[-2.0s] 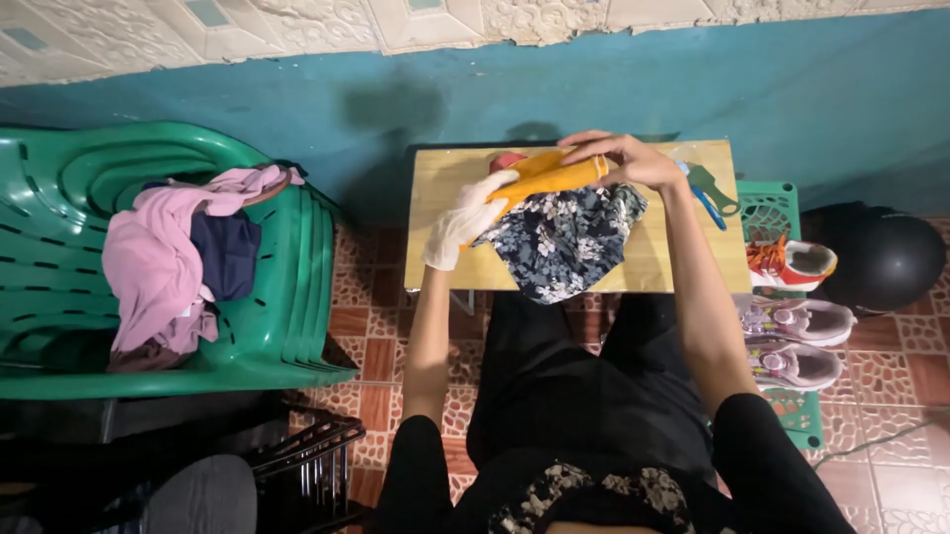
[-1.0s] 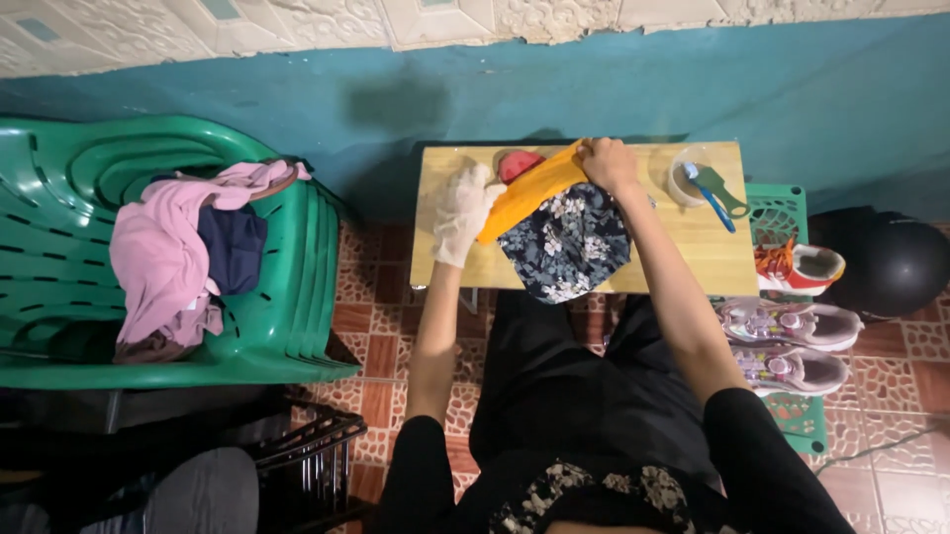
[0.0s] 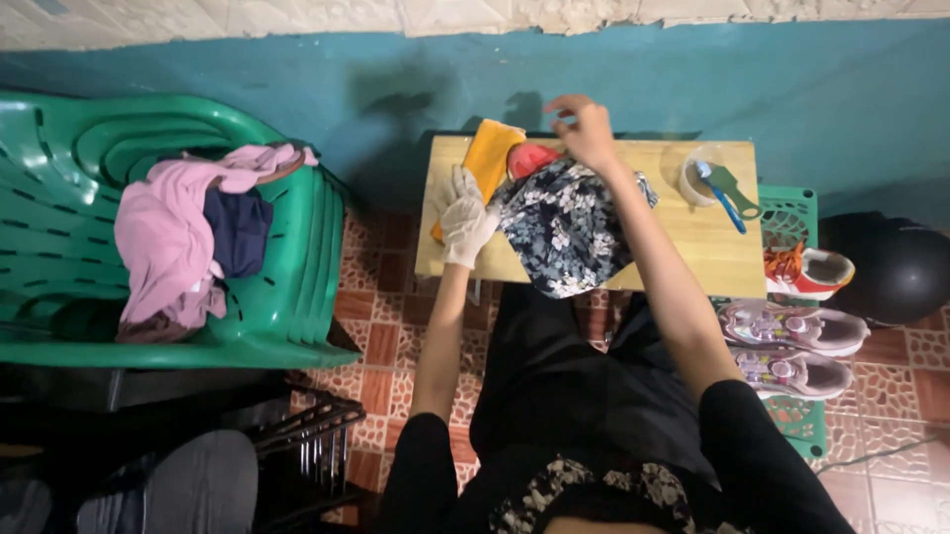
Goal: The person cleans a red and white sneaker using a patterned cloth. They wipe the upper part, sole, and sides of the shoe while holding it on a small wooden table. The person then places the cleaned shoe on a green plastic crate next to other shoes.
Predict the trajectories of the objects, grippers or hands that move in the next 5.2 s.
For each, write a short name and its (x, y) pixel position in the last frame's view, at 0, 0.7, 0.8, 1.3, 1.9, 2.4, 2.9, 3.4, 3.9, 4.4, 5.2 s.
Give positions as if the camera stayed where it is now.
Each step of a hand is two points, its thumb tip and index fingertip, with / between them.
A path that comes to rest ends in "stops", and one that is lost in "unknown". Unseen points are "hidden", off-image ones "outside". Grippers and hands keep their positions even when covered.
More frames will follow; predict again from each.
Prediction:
folded orange cloth: (481, 166) (481, 183) (464, 182) (459, 199) stops
dark floral cloth: (570, 230) (566, 227) (563, 228) (574, 223) (579, 222) (586, 186) (597, 125) (591, 133) (590, 125) (598, 134) (579, 188)
left hand: (500, 203)/(466, 167) (480, 156)/(460, 151) (457, 156)/(436, 139) (547, 184)/(516, 169) (559, 163)/(543, 143) (503, 118)/(499, 86) (489, 110)/(471, 71) (485, 109)/(481, 83) (490, 111)/(475, 73) (484, 147)/(484, 138) (519, 161)/(500, 132)
right hand: (556, 122)/(543, 111) (557, 160)/(551, 152) (572, 163)/(560, 152) (597, 163)/(586, 151) (624, 225)/(634, 245) (674, 181)/(692, 137) (701, 89)/(715, 51) (702, 72)/(703, 60) (703, 66)/(701, 46) (716, 98)/(716, 102) (657, 151)/(652, 141)

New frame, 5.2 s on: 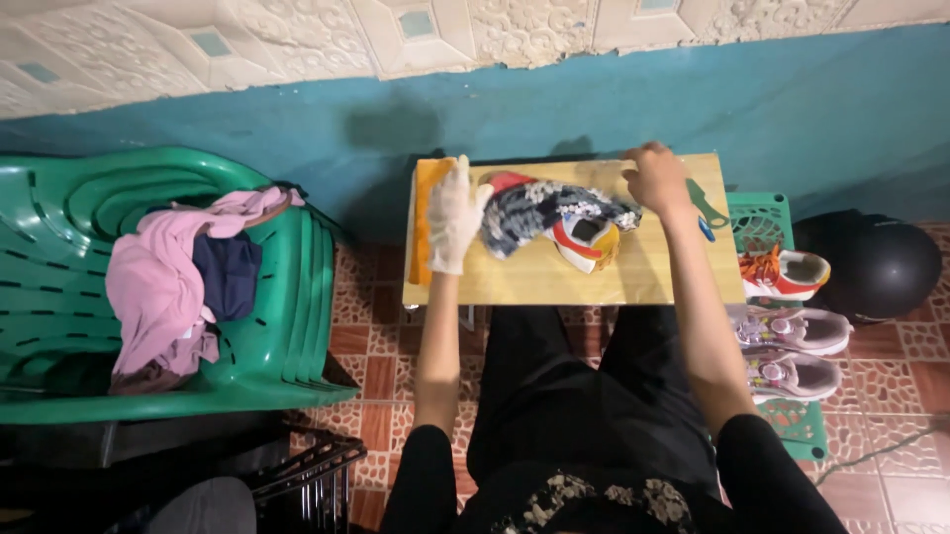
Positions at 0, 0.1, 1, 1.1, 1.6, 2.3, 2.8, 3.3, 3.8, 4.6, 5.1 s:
dark floral cloth: (546, 206) (546, 206) (554, 167) (547, 157) (521, 207) (563, 207) (582, 197) (572, 198) (564, 183) (555, 184) (556, 189)
left hand: (490, 186)/(471, 161) (537, 211)/(521, 176) (527, 202)/(521, 153) (511, 185)/(510, 132) (547, 209)/(508, 185) (560, 198)/(542, 167) (590, 198)/(571, 161) (573, 196)/(558, 165) (542, 194)/(551, 162) (563, 181)/(537, 155) (554, 181)/(542, 153)
right hand: (622, 167)/(616, 158) (584, 188)/(578, 169) (578, 171)/(551, 145) (581, 157)/(553, 133) (552, 208)/(533, 190) (635, 224)/(631, 222) (639, 192)/(680, 202) (635, 216)/(652, 198) (606, 201)/(591, 177) (563, 182)/(575, 154) (564, 179)/(551, 164)

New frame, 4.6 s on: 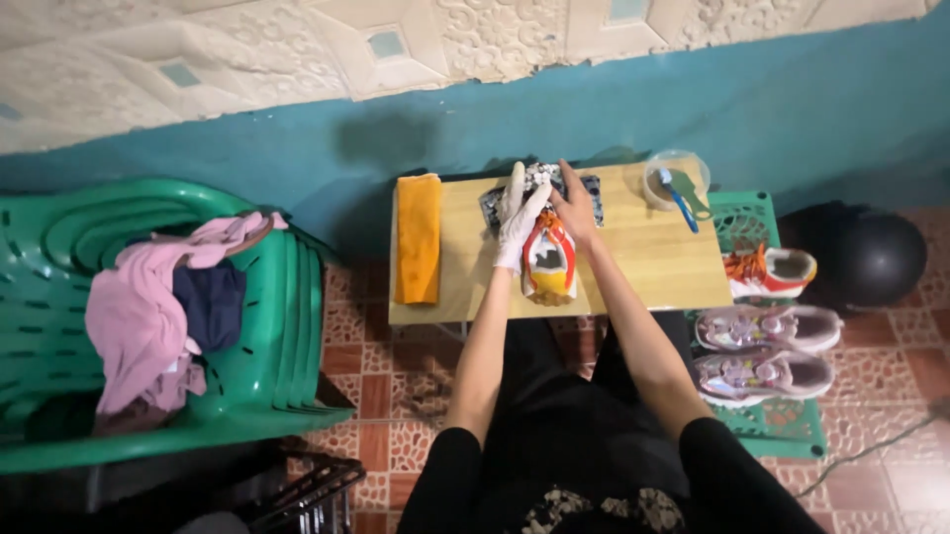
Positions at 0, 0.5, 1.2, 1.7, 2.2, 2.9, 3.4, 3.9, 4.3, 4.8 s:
dark floral cloth: (540, 188) (542, 193) (545, 183) (546, 186) (557, 218) (548, 206) (543, 181) (553, 222) (544, 205) (545, 200)
red and white sneaker: (546, 242) (546, 244) (547, 245) (546, 242) (546, 249) (549, 242) (548, 216) (546, 229) (544, 214) (545, 212)
left hand: (547, 186)/(520, 162) (539, 186)/(526, 159) (542, 196)/(544, 176) (544, 168)/(540, 149) (527, 171)/(484, 133) (550, 213)/(520, 194) (529, 186)/(508, 171) (525, 190)/(482, 161) (549, 207)/(514, 191) (546, 188)/(523, 179)
right hand: (548, 187)/(558, 158) (549, 183)/(535, 169) (549, 179)/(561, 151) (546, 179)/(543, 162) (597, 176)/(609, 145) (563, 220)/(569, 192) (561, 193)/(559, 165) (585, 178)/(602, 139) (554, 212)/(569, 190) (556, 200)/(559, 187)

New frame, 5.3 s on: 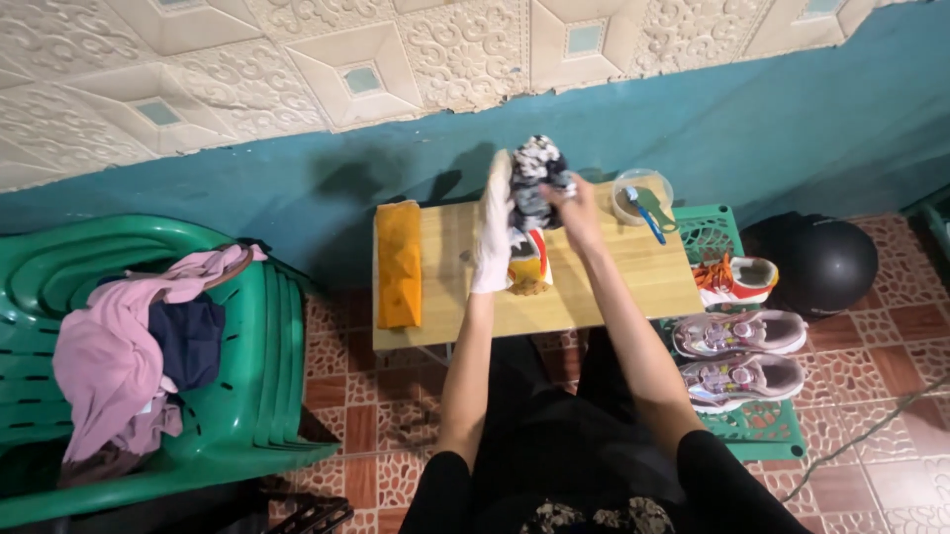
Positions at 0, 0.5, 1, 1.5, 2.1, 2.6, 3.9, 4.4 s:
dark floral cloth: (537, 181) (536, 143) (535, 192) (576, 239) (528, 192) (518, 205) (502, 257) (524, 187)
red and white sneaker: (527, 249) (518, 217) (521, 228) (519, 230) (501, 247) (493, 249) (507, 222) (498, 240)
left hand: (501, 168)/(502, 149) (545, 244)/(503, 201) (542, 245)/(505, 205) (562, 268)/(521, 224) (475, 244)/(456, 232) (511, 268)/(463, 234) (504, 272)/(468, 257) (518, 273)/(468, 255)
right hand: (538, 184)/(547, 174) (555, 157)/(544, 135) (532, 211)/(529, 193) (578, 237)/(578, 221) (540, 214)/(526, 190) (515, 236)/(498, 229) (504, 294)/(494, 284) (548, 189)/(521, 164)

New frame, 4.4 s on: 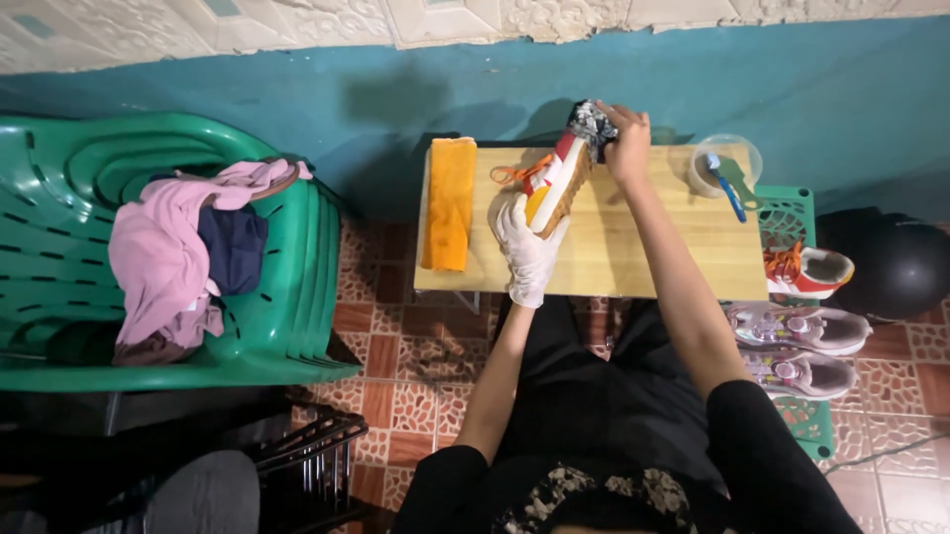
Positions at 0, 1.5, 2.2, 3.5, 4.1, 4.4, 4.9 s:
dark floral cloth: (592, 128) (577, 165) (592, 158) (607, 155) (603, 161) (613, 147) (529, 172)
red and white sneaker: (557, 181) (563, 188) (566, 187) (568, 180) (569, 180) (568, 180) (582, 175)
left hand: (570, 219)/(522, 193) (569, 211)/(506, 164) stops
right hand: (616, 133)/(593, 101) (590, 174)/(586, 151) (588, 159)/(602, 154) (595, 153)/(610, 150) (606, 153)/(623, 149) (607, 136)/(631, 109) (521, 175)/(523, 162)

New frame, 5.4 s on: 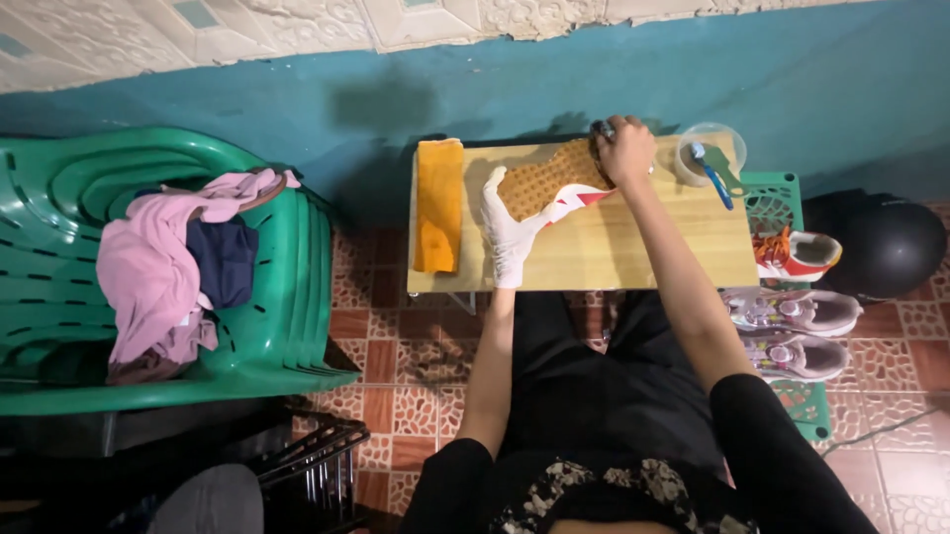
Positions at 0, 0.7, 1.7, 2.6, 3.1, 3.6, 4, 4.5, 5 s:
dark floral cloth: (603, 139) (592, 145) (628, 149) (619, 146) (513, 186) (615, 142) (507, 182) (610, 137) (524, 177)
right hand: (599, 137)/(609, 126) (589, 147)/(598, 136) (622, 148)/(635, 137) (612, 143)/(626, 135) (512, 195)/(515, 178) (618, 143)/(628, 132) (507, 195)/(511, 178) (607, 147)/(614, 129) (531, 182)/(522, 167)

